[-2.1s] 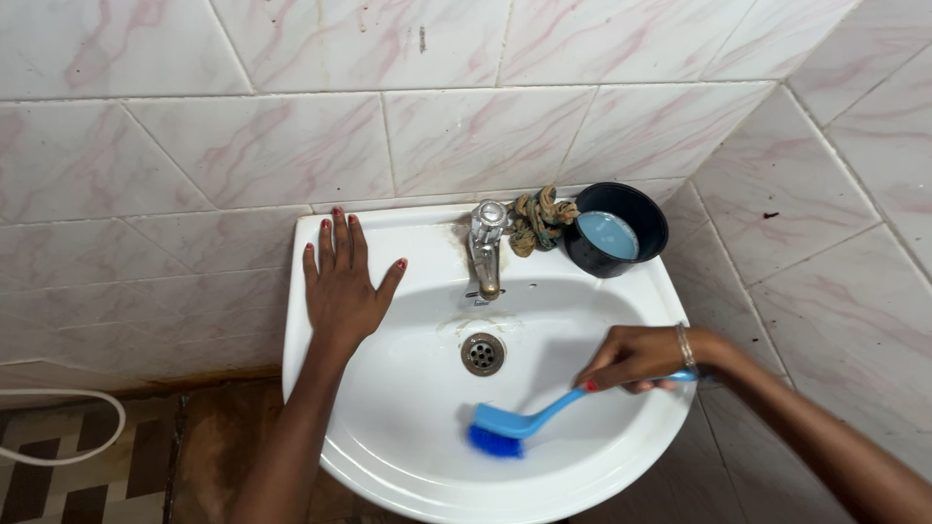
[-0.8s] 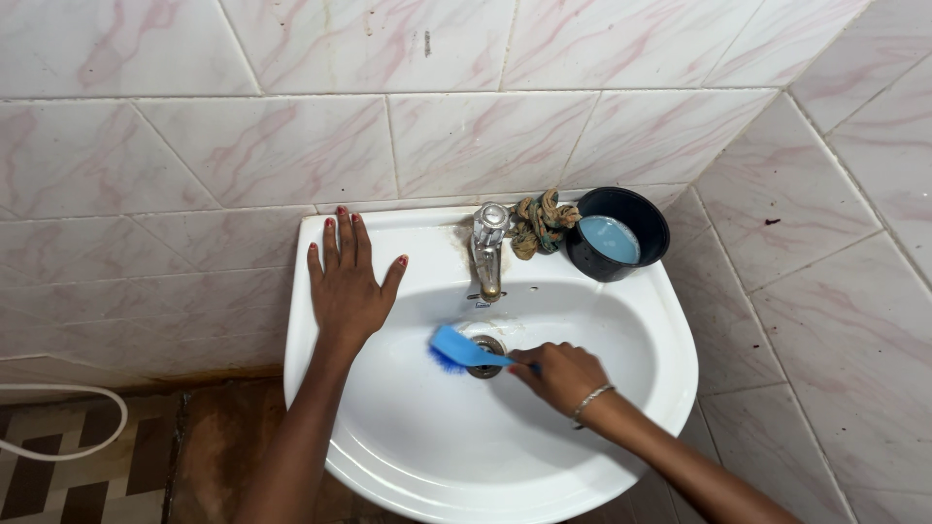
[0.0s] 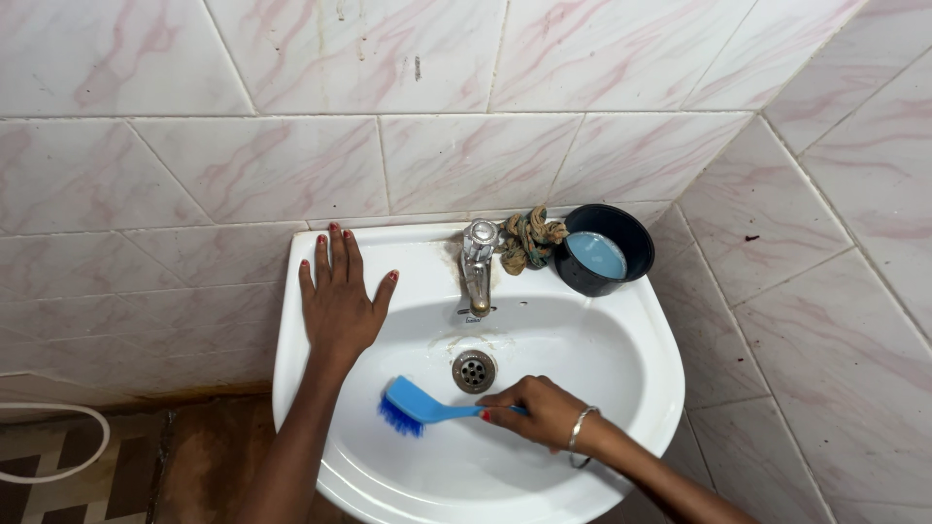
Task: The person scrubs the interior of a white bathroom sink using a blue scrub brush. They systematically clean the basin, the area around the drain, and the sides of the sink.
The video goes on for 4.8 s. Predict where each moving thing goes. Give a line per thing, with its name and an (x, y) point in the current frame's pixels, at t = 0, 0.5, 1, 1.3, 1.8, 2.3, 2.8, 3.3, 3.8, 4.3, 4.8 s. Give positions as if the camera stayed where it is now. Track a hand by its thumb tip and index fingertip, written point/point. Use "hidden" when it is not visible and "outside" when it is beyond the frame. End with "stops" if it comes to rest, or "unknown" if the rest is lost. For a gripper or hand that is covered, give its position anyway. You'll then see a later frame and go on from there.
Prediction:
blue scrub brush: (466, 412) (456, 395) (457, 393) (500, 343) (476, 351) (618, 357) (490, 357) (568, 356) (532, 353) (512, 358) (550, 361)
left hand: (392, 274)/(345, 233) (393, 275)/(347, 234) (405, 299)/(374, 247) (395, 289)/(374, 246) (389, 288)/(371, 247) (390, 287)/(374, 247) (392, 286)/(376, 246) (415, 308)/(378, 248) stops
right hand: (498, 417)/(491, 414) (490, 400)/(483, 395) (479, 415)/(458, 389) (530, 369)/(509, 341) (504, 381)/(485, 347) (627, 387)/(623, 357) (511, 380)/(497, 351) (584, 381)/(568, 350) (541, 371)/(534, 349) (515, 366)/(510, 359) (550, 366)/(552, 364)

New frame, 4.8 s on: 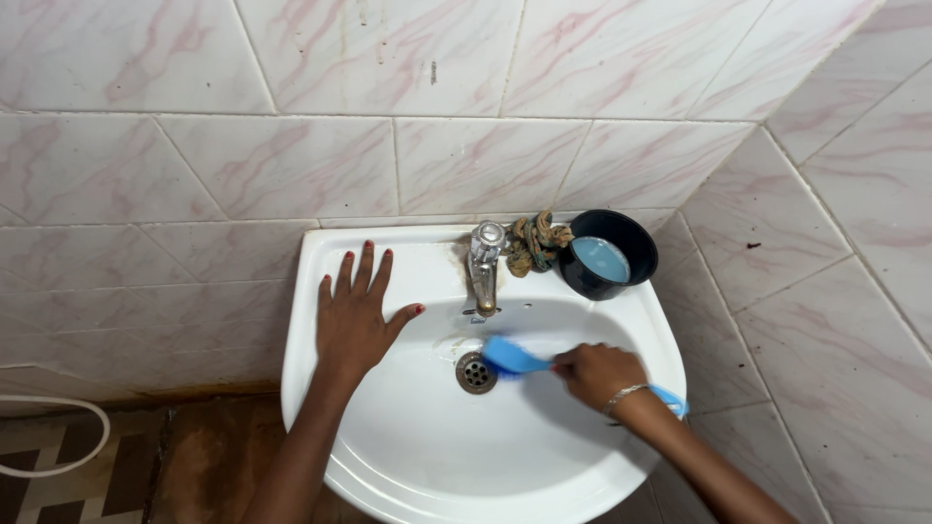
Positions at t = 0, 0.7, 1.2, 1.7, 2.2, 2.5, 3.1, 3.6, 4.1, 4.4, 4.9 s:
blue scrub brush: (553, 364) (512, 366) (509, 342) (509, 338) (555, 344) (462, 354) (472, 347) (465, 320) (435, 295) (448, 299) (395, 310)
left hand: (421, 308)/(386, 251) (418, 308)/(401, 257) (403, 289)/(400, 259) (409, 294)/(399, 259) (410, 292)/(401, 259) (408, 291)/(400, 260) (406, 289)/(399, 258) (367, 280)/(351, 244) (375, 286)/(347, 246) (372, 283)/(345, 242) (367, 289)/(341, 243)
right hand: (553, 369)/(555, 368) (514, 372)/(515, 371) (522, 360)/(511, 341) (522, 357)/(514, 336) (567, 363)/(561, 338) (486, 370)/(475, 347) (481, 365)/(476, 342) (475, 333)/(461, 312) (448, 315)/(422, 268) (459, 319)/(444, 287) (387, 329)/(390, 293)

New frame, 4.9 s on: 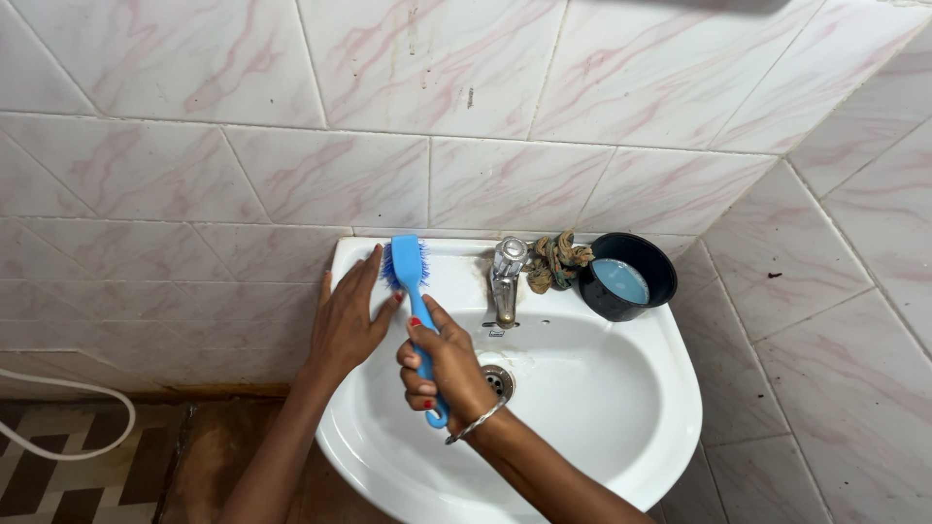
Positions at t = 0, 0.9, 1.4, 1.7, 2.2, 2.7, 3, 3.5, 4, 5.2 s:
blue scrub brush: (421, 313) (376, 305) (351, 307) (462, 295) (391, 298) (362, 304) (453, 305) (430, 306) (352, 314) (350, 352)
left hand: (395, 291)/(374, 246) (385, 312)/(383, 278) (355, 311)/(355, 292) (468, 304)/(462, 284) (393, 311)/(388, 294) (366, 314)/(360, 290) (452, 318)/(451, 296) (433, 314)/(432, 303) (360, 332)/(348, 311) (354, 375)/(341, 349)
right hand: (412, 330)/(416, 297) (559, 315)/(579, 280) (550, 339)/(569, 294) (551, 342)/(569, 293) (552, 345)/(567, 295) (541, 341)/(567, 296) (537, 352)/(562, 295) stops

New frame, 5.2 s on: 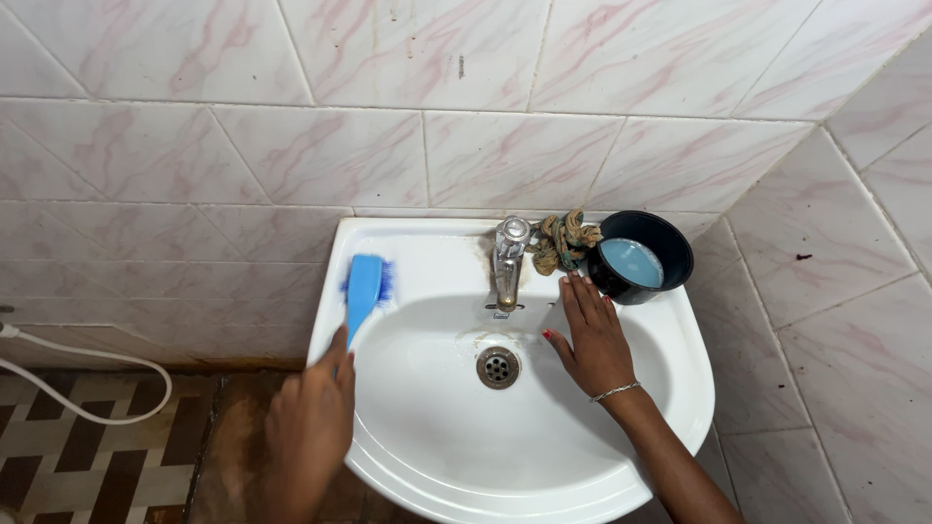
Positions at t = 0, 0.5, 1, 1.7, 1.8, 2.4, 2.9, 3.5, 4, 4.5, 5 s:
blue scrub brush: (349, 335) (385, 275) (392, 282) (391, 291) (354, 296) (390, 312) (378, 359) (468, 350) (415, 352) (445, 342) (488, 345)
left hand: (352, 357)/(341, 332) (393, 286)/(385, 266) (395, 300)/(386, 271) (394, 309)/(386, 286) (358, 313)/(350, 292) (388, 326)/(384, 306) (369, 362)/(383, 354) (471, 355)/(459, 351) (409, 366)/(407, 348) (436, 350)/(443, 338) (469, 355)/(479, 342)
right hand: (548, 333)/(567, 279) (548, 332)/(569, 278) (550, 333)/(569, 278) (551, 332)/(568, 278) (552, 333)/(569, 278) (551, 333)/(570, 279) (550, 332)/(567, 277) (551, 333)/(568, 279) (551, 333)/(567, 278) (554, 332)/(568, 278) (565, 343)/(574, 299)

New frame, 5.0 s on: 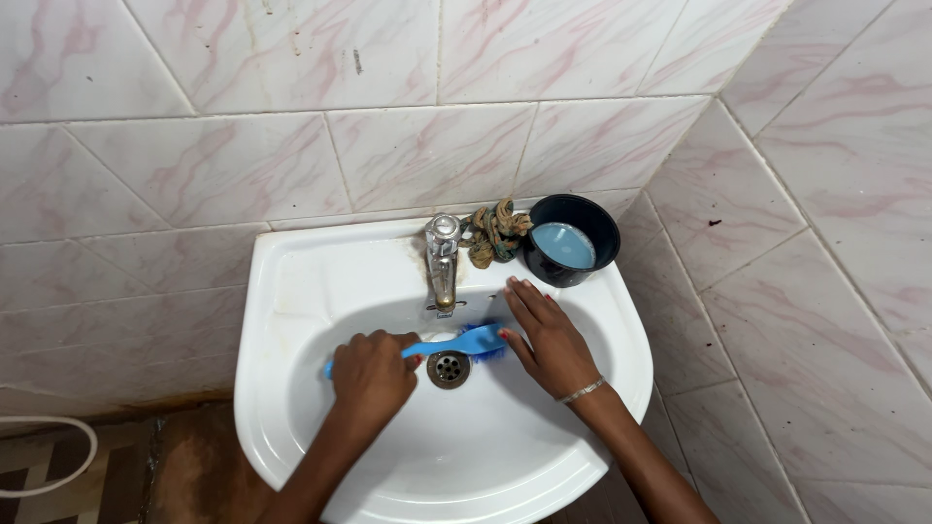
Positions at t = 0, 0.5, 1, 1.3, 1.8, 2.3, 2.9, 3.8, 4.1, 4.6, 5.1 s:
blue scrub brush: (427, 348) (436, 343) (416, 345) (402, 349) (426, 353) (392, 372) (350, 385) (466, 350) (442, 353) (481, 350) (405, 350)
left hand: (409, 361)/(418, 346) (420, 353)/(415, 343) (406, 356)/(408, 342) (393, 359)/(396, 343) (413, 364)/(421, 348) (373, 389)/(379, 369) (330, 405)/(339, 383) (445, 373)/(459, 350) (424, 381)/(430, 351) (463, 368)/(473, 344) (382, 372)/(388, 347)
right hand: (503, 335)/(507, 289) (579, 361)/(609, 311) (571, 347)/(611, 302) stops

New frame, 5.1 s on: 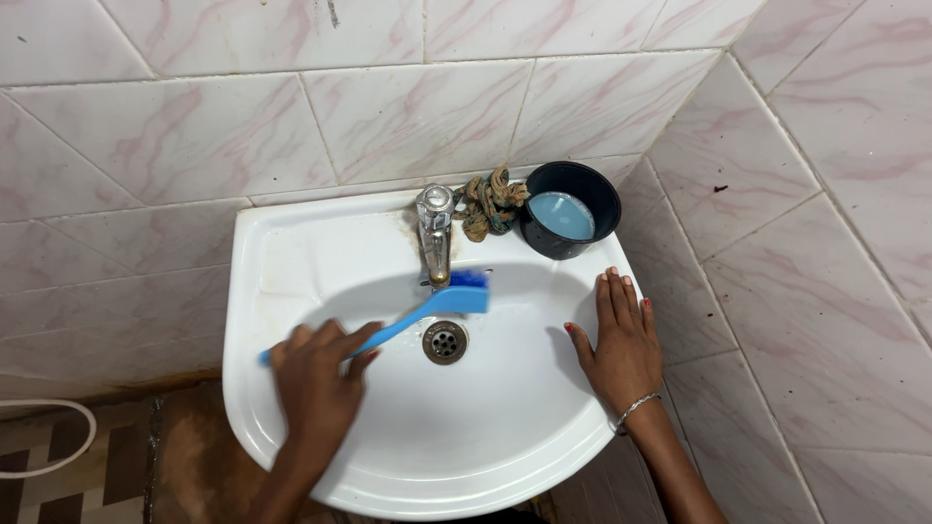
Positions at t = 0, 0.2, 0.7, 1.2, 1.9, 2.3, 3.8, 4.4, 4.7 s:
blue scrub brush: (396, 327) (407, 324) (398, 329) (344, 344) (372, 326) (360, 335) (528, 310) (489, 317) (515, 331)
left hand: (373, 350)/(379, 324) (389, 343)/(396, 319) (381, 350)/(386, 324) (328, 367)/(332, 339) (356, 345)/(359, 317) (347, 356)/(352, 328) (489, 350)/(504, 332) (347, 284)/(314, 246) (351, 287)/(312, 239)
right hand: (568, 324)/(606, 276) (567, 323)/(607, 275) (567, 322)/(605, 274) (566, 321)/(604, 274) (568, 322)/(606, 275) (570, 323)/(605, 276) (490, 374)/(480, 354) (513, 377)/(515, 346) (547, 371)/(525, 330)

